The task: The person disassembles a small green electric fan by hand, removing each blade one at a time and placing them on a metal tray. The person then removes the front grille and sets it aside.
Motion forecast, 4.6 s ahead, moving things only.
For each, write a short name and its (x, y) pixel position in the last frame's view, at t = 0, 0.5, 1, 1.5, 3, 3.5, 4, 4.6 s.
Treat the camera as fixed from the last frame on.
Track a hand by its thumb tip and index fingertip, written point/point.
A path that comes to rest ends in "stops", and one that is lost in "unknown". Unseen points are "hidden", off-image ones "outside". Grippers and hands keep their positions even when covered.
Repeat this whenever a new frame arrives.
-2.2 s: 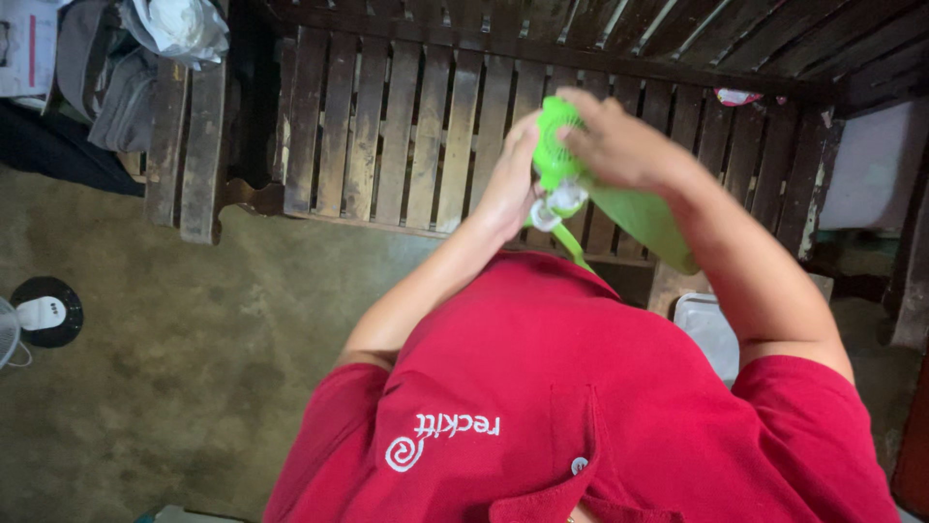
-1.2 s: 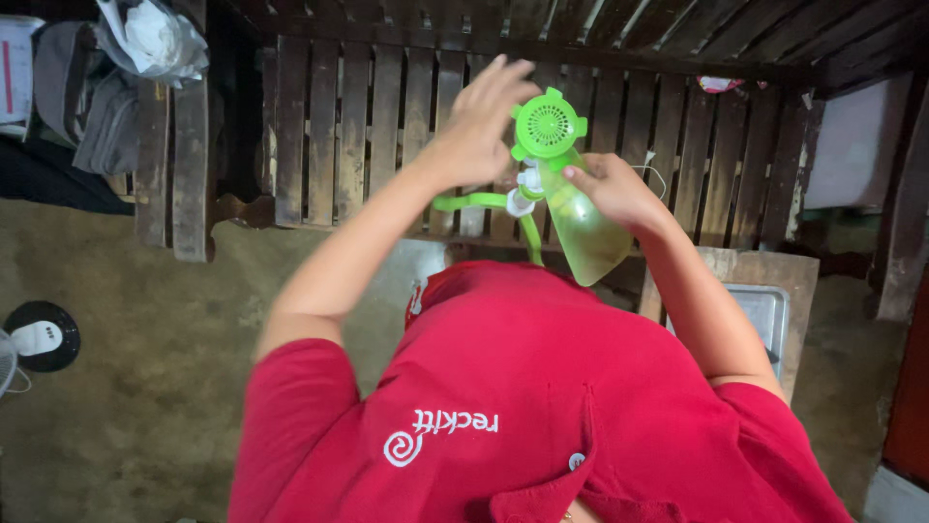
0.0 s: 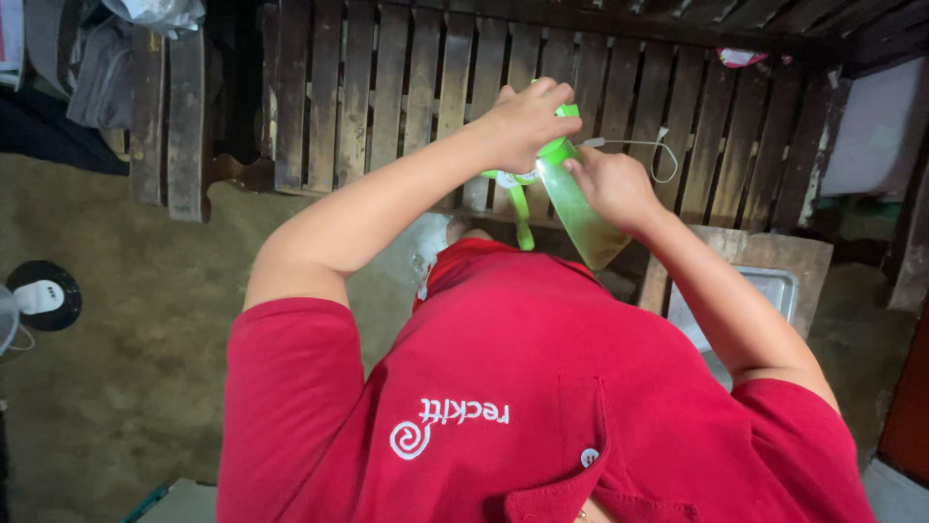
small green stand fan: (540, 151) (532, 149) (522, 138) (521, 135) (507, 169) (527, 169) (528, 172) (456, 143)
translucent green fan blade: (585, 215) (579, 221) (566, 199) (546, 200) (589, 138) (616, 150) (615, 157) (691, 112)
left hand: (531, 156)/(569, 132) (564, 140)/(554, 108) (545, 74)/(536, 85) (546, 69)/(537, 79) (526, 185)/(521, 137) (543, 198)/(543, 150) (543, 198)/(543, 150) (470, 157)/(448, 107)
right hand: (567, 164)/(579, 165) (560, 160)/(536, 176) (531, 163)/(539, 179) (529, 155)/(534, 175) (611, 94)/(618, 80) (575, 166)/(574, 147) (578, 168)/(578, 149) (681, 150)/(700, 87)

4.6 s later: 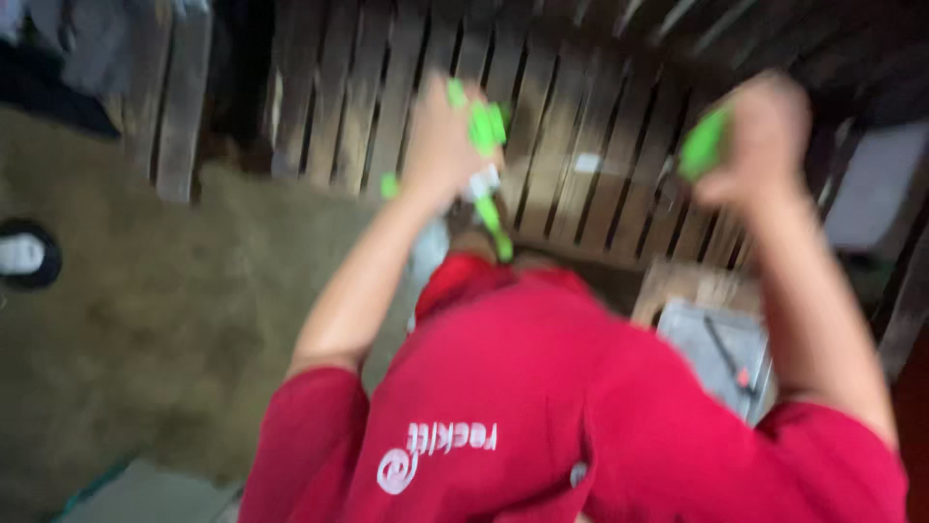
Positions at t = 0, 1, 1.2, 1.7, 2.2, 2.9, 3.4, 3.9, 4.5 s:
small green stand fan: (482, 142) (551, 153) (558, 158) (550, 158) (577, 123) (606, 65) (622, 59) (356, 116) (356, 116)
translucent green fan blade: (718, 138) (643, 160) (643, 163) (598, 197) (608, 178) (608, 156) (601, 154) (684, 216) (678, 486)
left hand: (493, 158)/(477, 106) (565, 168)/(566, 129) (570, 179)/(574, 135) (561, 178)/(569, 133) (587, 136)/(592, 94) (634, 67)/outside (660, 60)/outside (662, 211)/(657, 202) (670, 478)/(686, 467)
right hand: (703, 175)/(731, 114) (579, 171)/(593, 87) (585, 176)/(618, 79) (583, 170)/(605, 116) (645, 158)/(645, 146) (658, 151)/(658, 135) (659, 152)/(659, 135) (703, 256)/(706, 235) (635, 510)/(659, 508)

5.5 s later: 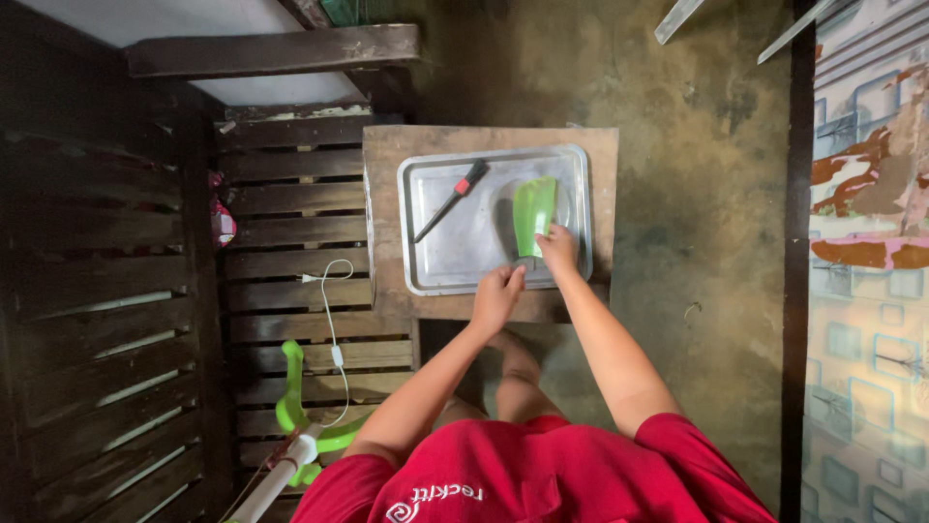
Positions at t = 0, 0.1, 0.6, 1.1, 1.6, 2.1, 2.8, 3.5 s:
small green stand fan: (290, 459) (290, 459) (290, 459) (290, 459) (290, 459) outside outside outside
translucent green fan blade: (534, 216) (535, 213) (505, 287) (505, 287) (505, 287) hidden hidden hidden
left hand: (522, 270)/(518, 283) (521, 271)/(519, 268) (396, 375)/(387, 335) outside outside outside outside outside
right hand: (531, 227)/(541, 220) (541, 217)/(555, 209) (425, 338)/(405, 309) outside outside outside outside outside/(96, 509)

